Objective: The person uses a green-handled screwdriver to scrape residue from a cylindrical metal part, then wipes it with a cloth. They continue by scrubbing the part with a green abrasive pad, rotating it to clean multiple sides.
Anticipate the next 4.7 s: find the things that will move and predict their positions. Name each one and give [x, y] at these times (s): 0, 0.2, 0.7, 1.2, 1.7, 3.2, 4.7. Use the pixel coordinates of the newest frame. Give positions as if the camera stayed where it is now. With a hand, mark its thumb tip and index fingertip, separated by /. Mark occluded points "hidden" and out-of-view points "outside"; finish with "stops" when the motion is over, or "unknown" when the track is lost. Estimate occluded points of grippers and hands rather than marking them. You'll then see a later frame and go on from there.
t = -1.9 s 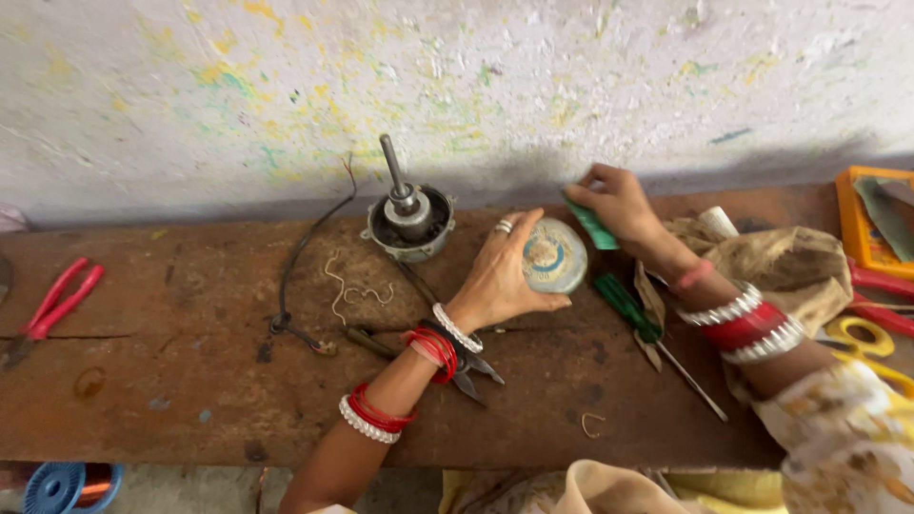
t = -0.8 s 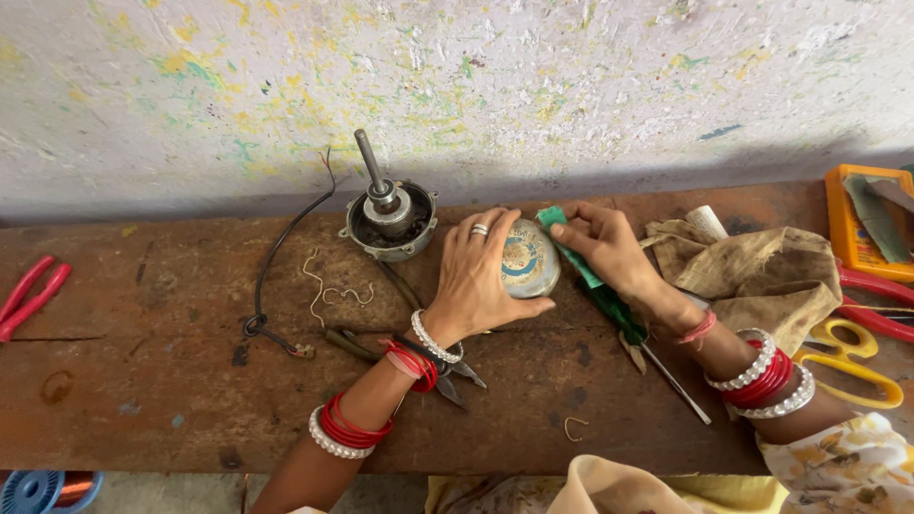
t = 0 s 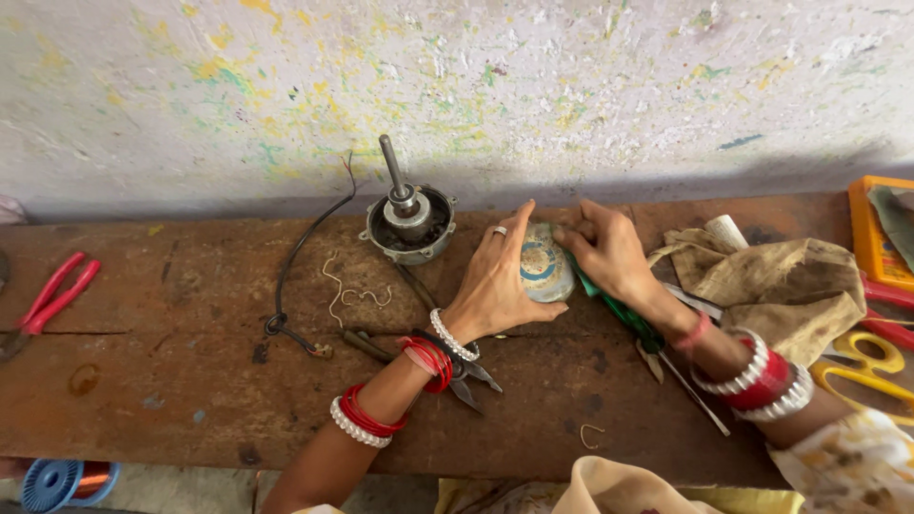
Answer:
green sandpaper strip: [583, 276] [586, 280] [585, 269] [580, 268] [580, 271] [571, 262] [561, 306]
right hand: [560, 232]/[573, 233] [560, 238]/[569, 231] [556, 235]/[572, 237] [553, 224]/[569, 222] [551, 226]/[569, 224] [559, 237]/[556, 217] [554, 289]/[568, 246]

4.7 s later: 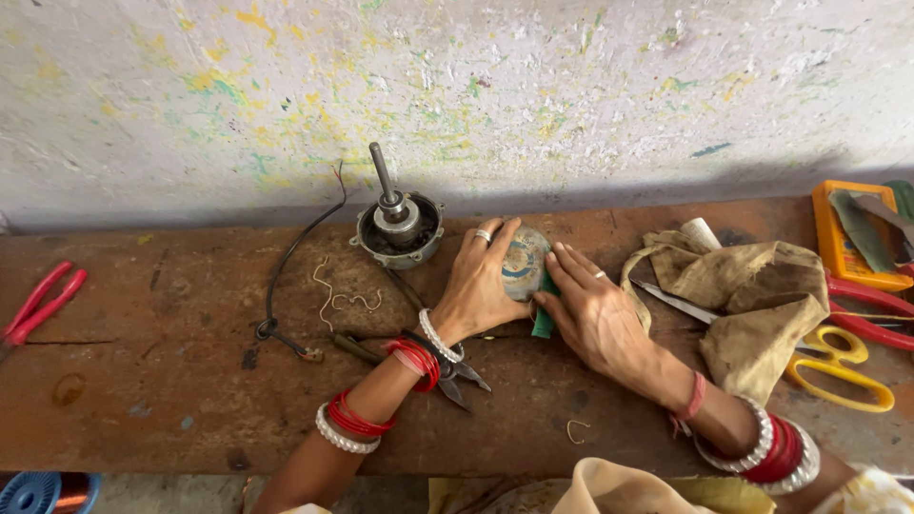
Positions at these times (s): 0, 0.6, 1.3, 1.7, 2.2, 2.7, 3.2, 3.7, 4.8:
green sandpaper strip: [546, 306] [532, 283] [536, 295] [535, 297] [525, 264] [567, 248] [575, 265] [567, 255] [552, 242]
right hand: [538, 289]/[551, 248] [531, 280]/[542, 236] [535, 294]/[549, 243] [532, 295]/[547, 244] [527, 264]/[539, 222] [560, 241]/[545, 234] [572, 238]/[567, 207] [588, 208]/[561, 211] [547, 249]/[547, 227]

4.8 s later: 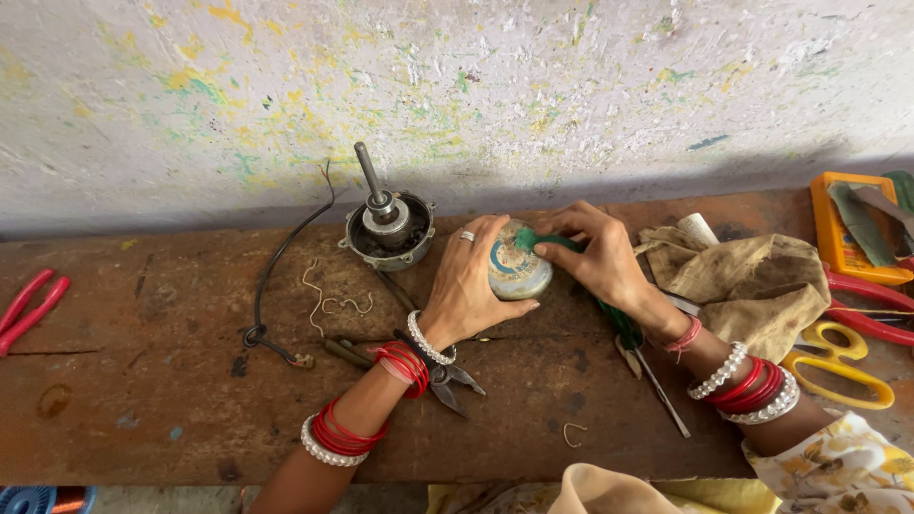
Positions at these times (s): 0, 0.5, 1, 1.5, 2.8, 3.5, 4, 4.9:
green sandpaper strip: [546, 241] [568, 281] [568, 290] [570, 289] [558, 288] [558, 243] [571, 222] [571, 249]
right hand: [541, 249]/[540, 226] [544, 248]/[555, 235] [538, 241]/[549, 235] [536, 243]/[553, 240] [539, 244]/[554, 246] [572, 217]/[576, 203] [571, 216]/[561, 218] [536, 244]/[552, 237]

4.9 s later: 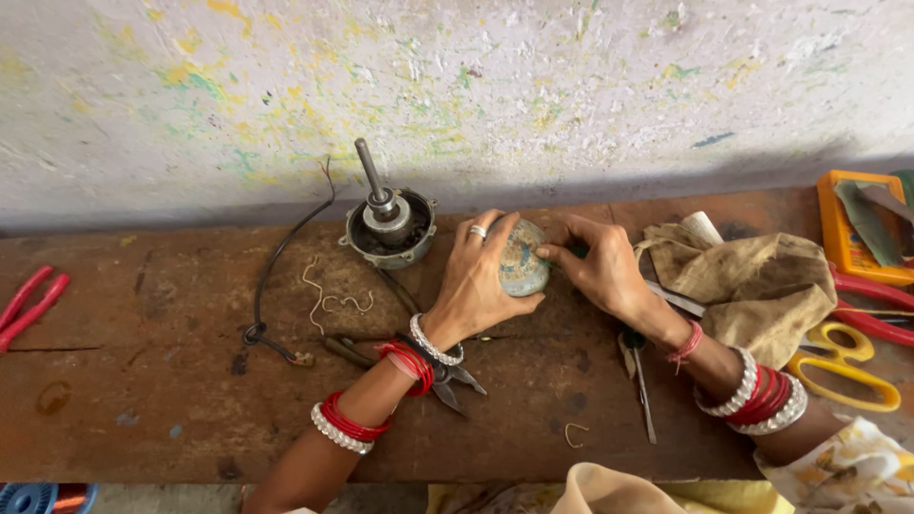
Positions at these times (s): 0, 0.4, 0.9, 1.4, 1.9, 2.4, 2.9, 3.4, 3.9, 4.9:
green sandpaper strip: [574, 248] [562, 256] [553, 231] [550, 229] [550, 261] [543, 260] [532, 231] [524, 228] [560, 211] [574, 251]
left hand: [536, 299]/[510, 216] [535, 298]/[511, 214] [535, 298]/[512, 215] [535, 296]/[510, 207] [532, 301]/[508, 202] [533, 298]/[508, 201] [534, 297]/[501, 199] [537, 300]/[495, 192] [534, 299]/[509, 206] [537, 300]/[523, 216]
right hand: [538, 244]/[554, 237] [530, 252]/[542, 250] [528, 236]/[536, 230] [529, 233]/[537, 228] [528, 255]/[531, 249] [522, 264]/[530, 257] [519, 234]/[524, 232] [512, 227]/[516, 222] [559, 197]/[559, 192] [544, 247]/[552, 238]

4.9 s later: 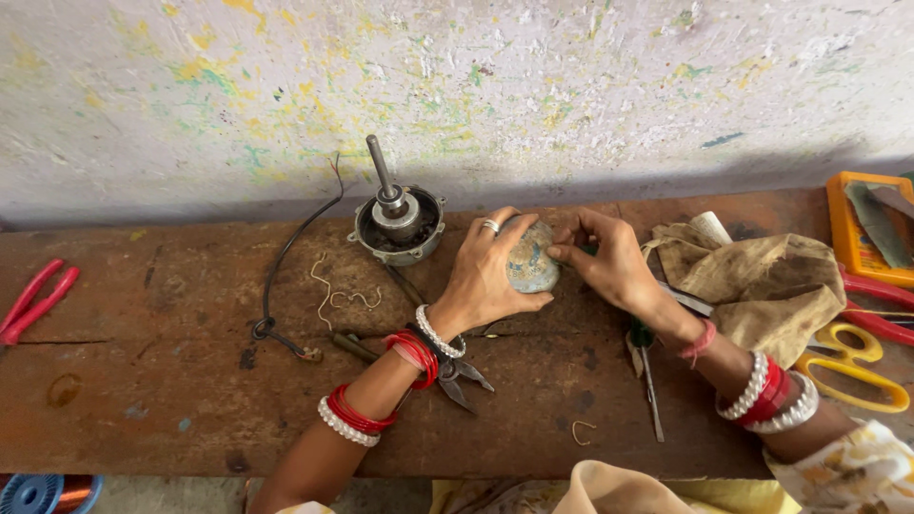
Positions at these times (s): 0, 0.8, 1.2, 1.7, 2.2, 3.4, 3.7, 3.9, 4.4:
round metal motor cover: [530, 257] [526, 261] [530, 264] [529, 267] [518, 249] [515, 259] [521, 260] [540, 254] [533, 238]
green sandpaper strip: [580, 250] [575, 207] [562, 210] [564, 208] [566, 202] [555, 264] [553, 262] [565, 239] [574, 234]
left hand: [543, 297]/[529, 215] [531, 309]/[533, 220] [537, 316]/[536, 218] [533, 315]/[542, 223] [541, 294]/[505, 205] [484, 231]/[484, 222] [495, 231]/[485, 218] [557, 308]/[513, 204] [518, 252]/[519, 266]
right hand: [550, 245]/[557, 237] [576, 202]/[576, 188] [569, 213]/[570, 195] [576, 219]/[568, 204] [573, 219]/[570, 192] [547, 250]/[549, 250] [543, 255]/[554, 246] [567, 223]/[578, 221] [573, 209]/[579, 207]

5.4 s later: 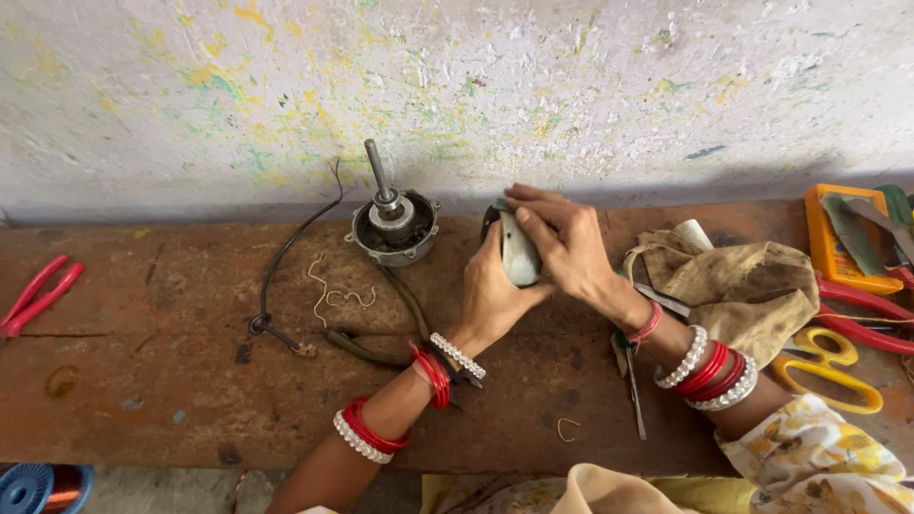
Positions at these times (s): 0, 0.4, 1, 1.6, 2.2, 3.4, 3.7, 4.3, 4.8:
green sandpaper strip: [504, 206] [497, 224] [487, 250] [500, 254] [513, 259] [511, 250] [506, 244] stops
left hand: [556, 285]/[520, 229] [533, 283]/[522, 264] [527, 273]/[523, 259] [528, 282]/[518, 269] [535, 285]/[527, 271] [527, 284]/[518, 267] [531, 286]/[520, 262] [527, 281]/[518, 255] [533, 293]/[526, 263]
right hand: [528, 218]/[516, 206] [518, 216]/[501, 202] [510, 267]/[497, 259] [523, 232]/[500, 209] [512, 234]/[498, 208] [506, 250]/[512, 216] [492, 283]/[502, 214] [493, 258]/[492, 211] [512, 253]/[501, 211]

